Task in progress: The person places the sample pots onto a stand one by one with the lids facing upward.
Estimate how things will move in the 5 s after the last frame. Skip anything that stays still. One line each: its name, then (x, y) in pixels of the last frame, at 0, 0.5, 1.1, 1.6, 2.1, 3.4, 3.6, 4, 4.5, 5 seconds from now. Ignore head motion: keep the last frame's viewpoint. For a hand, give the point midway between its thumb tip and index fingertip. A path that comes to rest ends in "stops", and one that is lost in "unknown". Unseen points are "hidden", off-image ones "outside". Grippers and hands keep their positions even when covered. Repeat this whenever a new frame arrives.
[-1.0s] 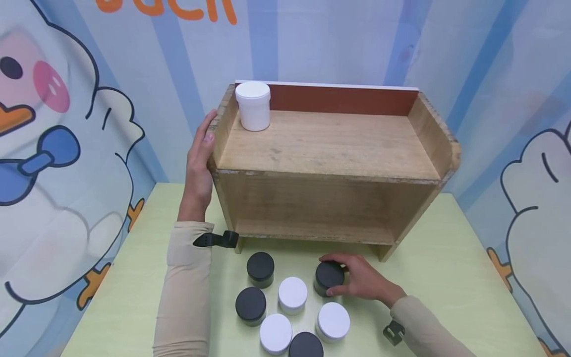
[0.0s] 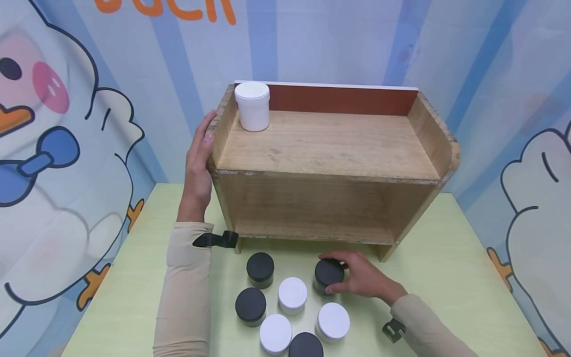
black sample pot: (328, 277) (327, 275) (324, 273) (322, 270) (320, 266) (319, 260) (319, 257) (316, 253) (315, 249) (312, 247)
right hand: (319, 267) (318, 266) (314, 263) (312, 260) (309, 255) (309, 248) (309, 245) (306, 242) (304, 239) (302, 238)

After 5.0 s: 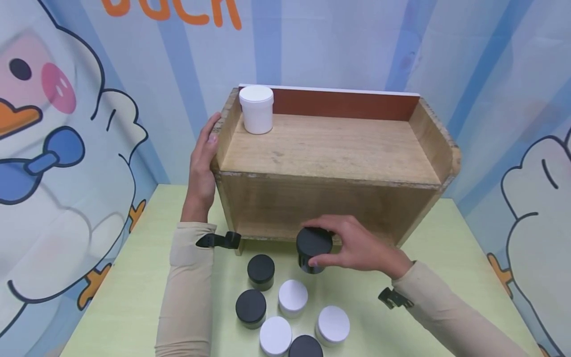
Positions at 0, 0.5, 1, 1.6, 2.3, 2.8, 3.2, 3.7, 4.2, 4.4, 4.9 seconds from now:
black sample pot: (313, 249) (311, 247) (311, 242) (308, 234) (303, 224) (302, 217) (302, 212) (299, 204) (292, 196) (288, 190) (284, 172)
right hand: (303, 240) (301, 236) (300, 232) (298, 224) (294, 216) (294, 208) (293, 203) (291, 193) (283, 185) (280, 180) (276, 161)

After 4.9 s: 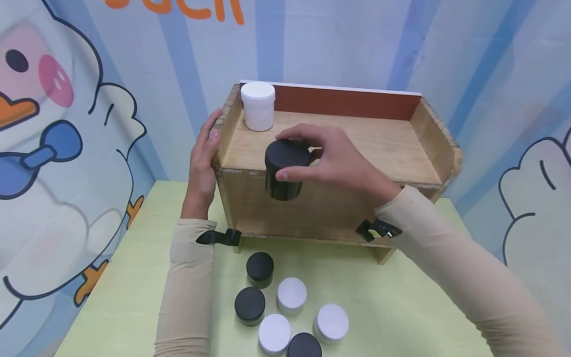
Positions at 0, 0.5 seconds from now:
black sample pot: (286, 170) (280, 151)
right hand: (278, 159) (270, 142)

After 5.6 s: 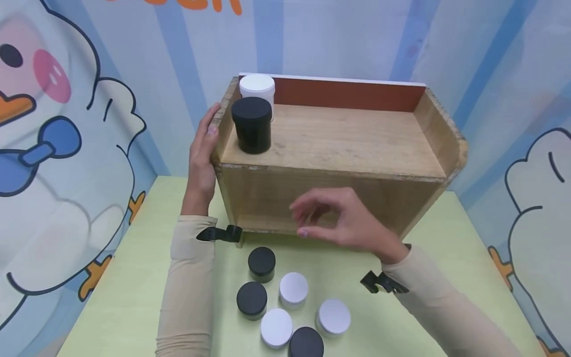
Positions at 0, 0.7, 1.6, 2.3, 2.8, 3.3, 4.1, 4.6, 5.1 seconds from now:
white sample pot: (294, 291) (294, 291) (294, 290) (295, 290) (293, 290) (295, 286) (295, 276) (296, 273) (299, 267)
right hand: (294, 220) (289, 267) (289, 281) (289, 281) (287, 280) (290, 275) (291, 266) (290, 261) (293, 257)

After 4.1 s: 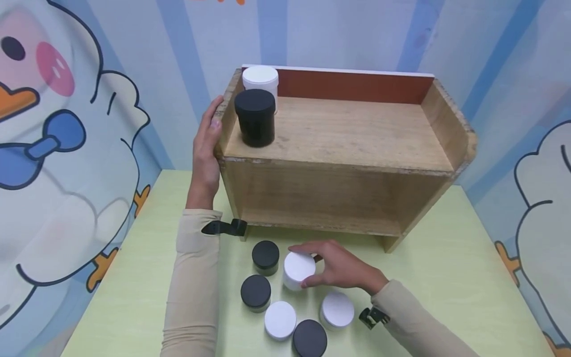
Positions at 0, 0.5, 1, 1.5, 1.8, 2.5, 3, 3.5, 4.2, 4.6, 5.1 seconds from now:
white sample pot: (299, 271) (299, 267) (302, 261) (304, 257) (304, 256) (304, 251) (305, 243) (306, 236) (307, 225) (308, 218) (309, 207)
right hand: (294, 260) (294, 256) (297, 251) (298, 248) (299, 248) (298, 242) (299, 236) (300, 229) (302, 216) (302, 210) (303, 201)

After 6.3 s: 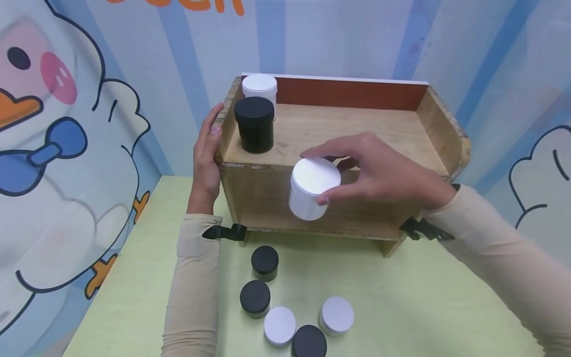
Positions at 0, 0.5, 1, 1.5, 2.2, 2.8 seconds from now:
white sample pot: (313, 187) (317, 175) (320, 150) (322, 133) (316, 119) (313, 110)
right hand: (309, 181) (312, 166) (314, 145) (314, 129) (307, 116) (304, 108)

